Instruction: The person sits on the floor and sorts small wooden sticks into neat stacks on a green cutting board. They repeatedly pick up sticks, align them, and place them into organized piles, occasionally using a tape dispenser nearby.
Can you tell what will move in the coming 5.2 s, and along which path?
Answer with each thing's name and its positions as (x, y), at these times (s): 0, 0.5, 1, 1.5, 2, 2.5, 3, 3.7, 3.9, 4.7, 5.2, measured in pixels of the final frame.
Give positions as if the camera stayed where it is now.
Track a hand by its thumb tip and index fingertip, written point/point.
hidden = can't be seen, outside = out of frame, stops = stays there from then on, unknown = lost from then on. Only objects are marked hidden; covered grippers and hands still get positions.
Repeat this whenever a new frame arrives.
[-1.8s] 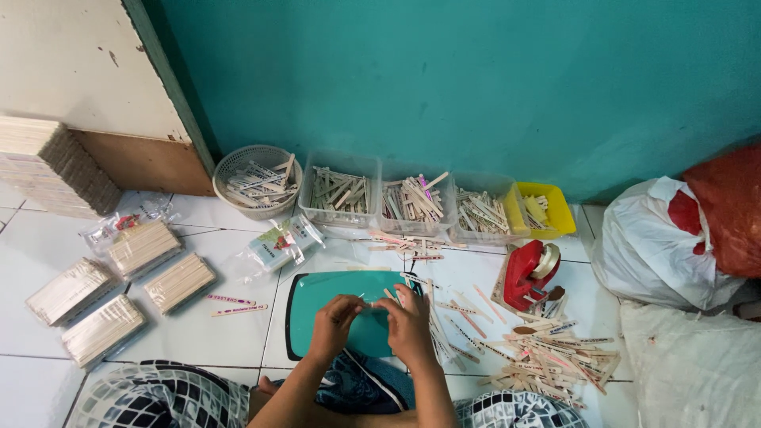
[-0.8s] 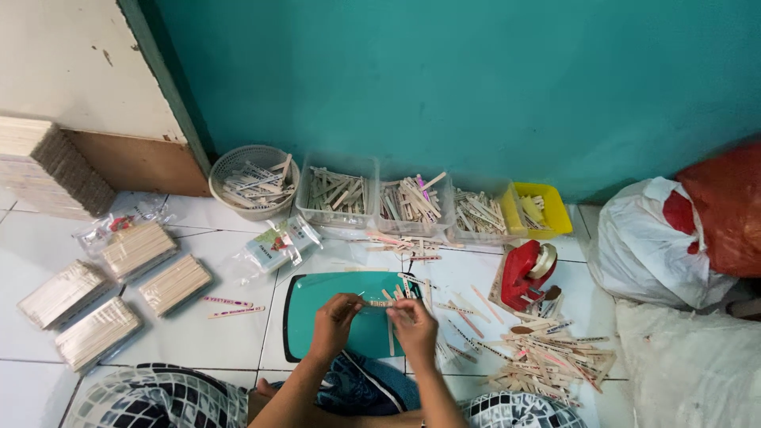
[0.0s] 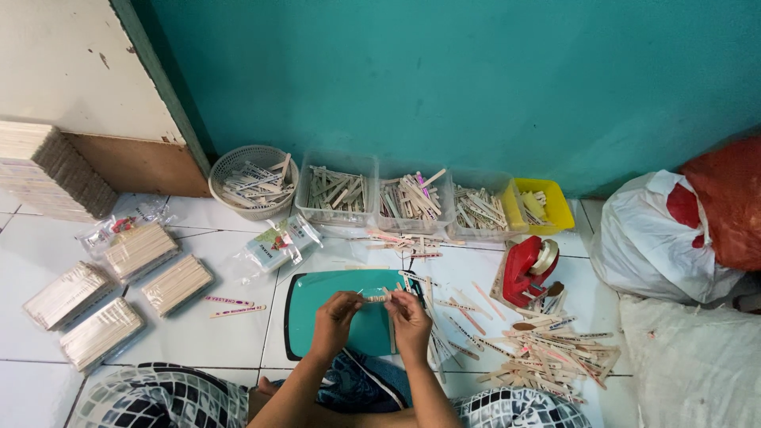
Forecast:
plastic-wrapped pack of wooden sticks: (375, 301) (377, 299) (373, 300) (373, 299) (371, 301) (370, 302) (368, 308) (362, 330) (362, 325) (367, 315) (366, 311)
left hand: (360, 304)/(364, 302) (361, 309)/(377, 298) (355, 311)/(383, 300) (371, 317)/(355, 287) (357, 303)/(356, 303) (359, 302)/(362, 291) (353, 302)/(359, 298) (350, 313)/(354, 310) (349, 313)/(354, 311) (361, 313)/(365, 307) (360, 307)/(362, 307)
right hand: (387, 306)/(392, 293) (387, 306)/(392, 292) (386, 308)/(385, 293) (385, 305)/(381, 294) (382, 306)/(380, 295) (380, 301)/(382, 290) (380, 301)/(376, 296) (383, 311)/(373, 308) (381, 309)/(373, 308) (373, 304)/(375, 288) (369, 305)/(370, 300)

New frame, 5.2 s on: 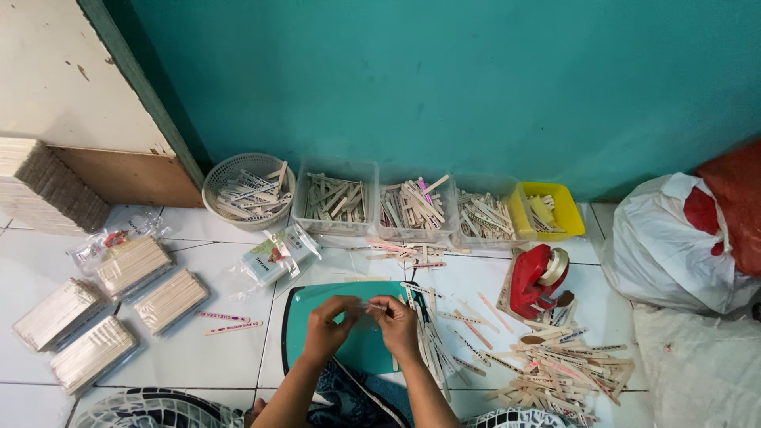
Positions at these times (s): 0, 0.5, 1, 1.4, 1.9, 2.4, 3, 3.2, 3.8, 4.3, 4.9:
left hand: (359, 310)/(360, 310) (365, 309)/(361, 304) (365, 312)/(363, 305) (367, 312)/(366, 309) (364, 309)/(363, 309) (363, 308)/(363, 310) (348, 300)/(347, 302) (344, 299)/(341, 302) (349, 294)/(347, 300) (348, 297)/(347, 302) (352, 299)/(354, 298)
right hand: (368, 307)/(369, 302) (365, 311)/(369, 297) (366, 313)/(366, 309) (365, 311)/(369, 315) (363, 311)/(368, 314) (368, 310)/(371, 309) (549, 289)/(545, 292) (550, 296)/(550, 293) (550, 300)/(543, 306) (541, 303)/(538, 307) (370, 309)/(386, 275)

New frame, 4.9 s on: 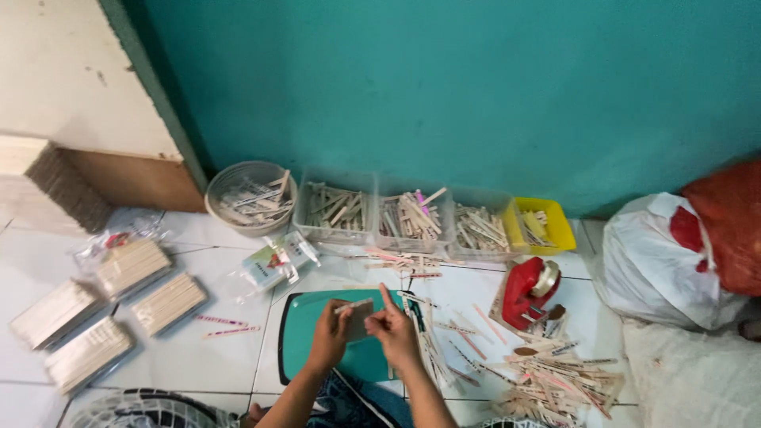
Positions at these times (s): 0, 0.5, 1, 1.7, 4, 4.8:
plastic-wrapped pack of wooden sticks: (356, 319) (355, 324) (349, 320) (342, 332) (103, 348) (88, 332)
bundle of printed wooden sticks: (428, 347) (428, 347) (428, 347) (428, 347) hidden (403, 319)
left hand: (349, 309)/(350, 309) (355, 322)/(357, 322) (351, 317)/(352, 320) (357, 310)/(351, 311) (172, 329)/(143, 288) (336, 346)/(342, 324)
right hand: (366, 320)/(383, 287) (362, 317)/(371, 303) (351, 320)/(363, 304) (364, 324)/(371, 313) (402, 311)/(406, 305) (398, 326)/(413, 302)

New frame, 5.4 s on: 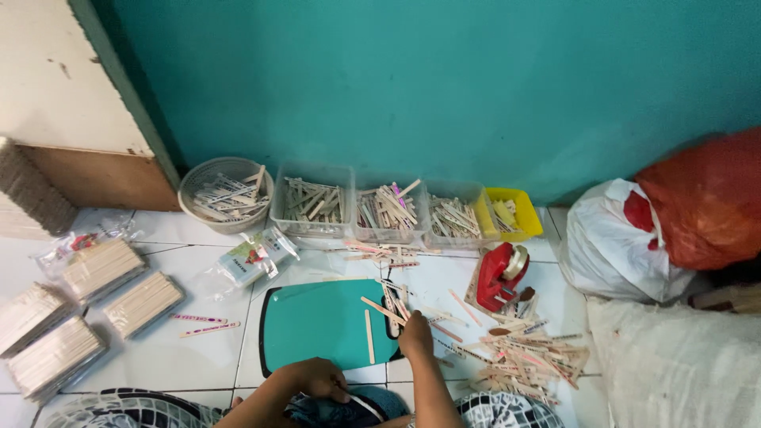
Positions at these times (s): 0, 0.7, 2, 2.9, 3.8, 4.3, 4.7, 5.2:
bundle of printed wooden sticks: (396, 311) (314, 323) (301, 321) (311, 324) (327, 329) (311, 333) (320, 319) (325, 306)
left hand: (349, 399)/(346, 399) (315, 304)/(334, 312) (307, 297)/(305, 320) (323, 302)/(318, 320) (321, 301)/(345, 313) (307, 299)/(315, 319) (329, 291)/(326, 310) (328, 287)/(333, 300)
right hand: (406, 333)/(410, 323) (336, 350)/(325, 330) (368, 348)/(364, 340) (395, 303)/(397, 289) (340, 320)/(335, 297) (374, 299)/(362, 294) (373, 296)/(363, 278) (344, 311)/(348, 297)

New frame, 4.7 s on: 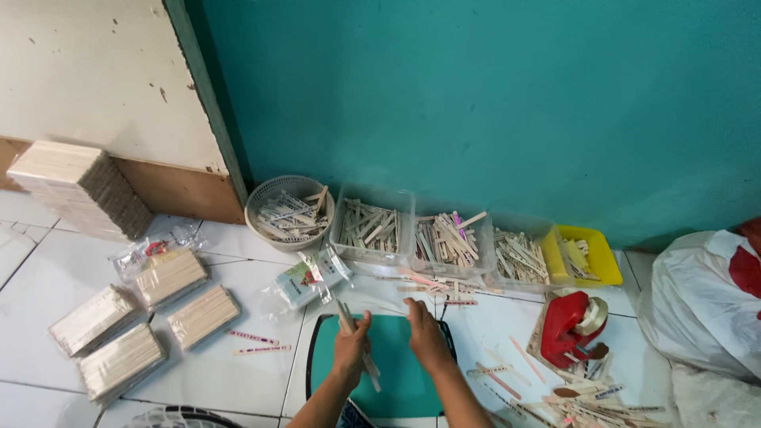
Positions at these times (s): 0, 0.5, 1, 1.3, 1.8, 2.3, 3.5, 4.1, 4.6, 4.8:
bundle of printed wooden sticks: (358, 342) (363, 329) (371, 332) (378, 349) (374, 340) (363, 340) (332, 331) (363, 341) (376, 356) (372, 342)
small bunch of wooden sticks: (497, 378) (497, 378) (497, 378) (497, 378) (497, 378) (495, 360) (369, 351) hidden hidden hidden
left hand: (368, 312)/(363, 331) (368, 308)/(372, 322) (391, 332)/(379, 341) (381, 342)/(383, 327) (393, 335)/(376, 355) (382, 331)/(376, 347) (314, 299)/(325, 312) (372, 322)/(373, 339) (385, 351)/(391, 342) (393, 341)/(376, 352)
right hand: (413, 321)/(403, 301) (383, 336)/(388, 320) (402, 335)/(403, 321) (378, 355)/(387, 333) (488, 401)/(498, 337) (499, 373)/(494, 366) (391, 365)/(380, 351) (378, 361)/(372, 343) (370, 369)/(383, 331) (471, 351)/(472, 334)

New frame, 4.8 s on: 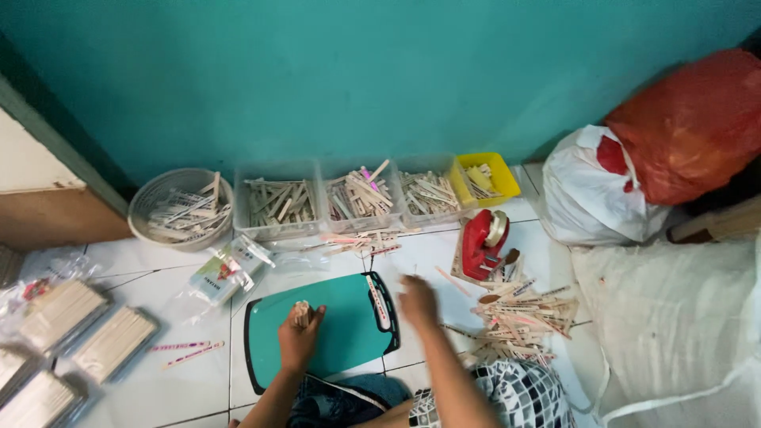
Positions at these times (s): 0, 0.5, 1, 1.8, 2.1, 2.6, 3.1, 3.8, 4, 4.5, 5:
bundle of printed wooden sticks: (302, 316) (299, 313) (297, 315) (307, 321) (318, 325) (293, 324) (294, 324) (299, 326) (298, 324) (284, 324) (296, 319)
handful of loose wooden sticks: hidden hidden hidden (514, 303) (514, 303) (510, 305) (513, 288) (446, 282) (403, 278) (372, 286) (384, 296)
left hand: (322, 309)/(308, 324) (318, 302)/(312, 321) (316, 304)/(306, 323) (321, 302)/(320, 313) (334, 311)/(337, 317) (294, 293)/(299, 315) (294, 294)/(302, 314) (300, 297)/(305, 316) (299, 298)/(307, 314) (287, 294)/(290, 315) (307, 301)/(302, 298)
right hand: (402, 294)/(401, 279) (453, 281)/(459, 273) (456, 310)/(450, 299) (401, 295)/(402, 292) (329, 332)/(336, 329) (504, 356)/(502, 288) (502, 280)/(486, 298) (460, 292)/(449, 283) (411, 289)/(407, 271) (377, 296)/(380, 282) (341, 301)/(335, 295)

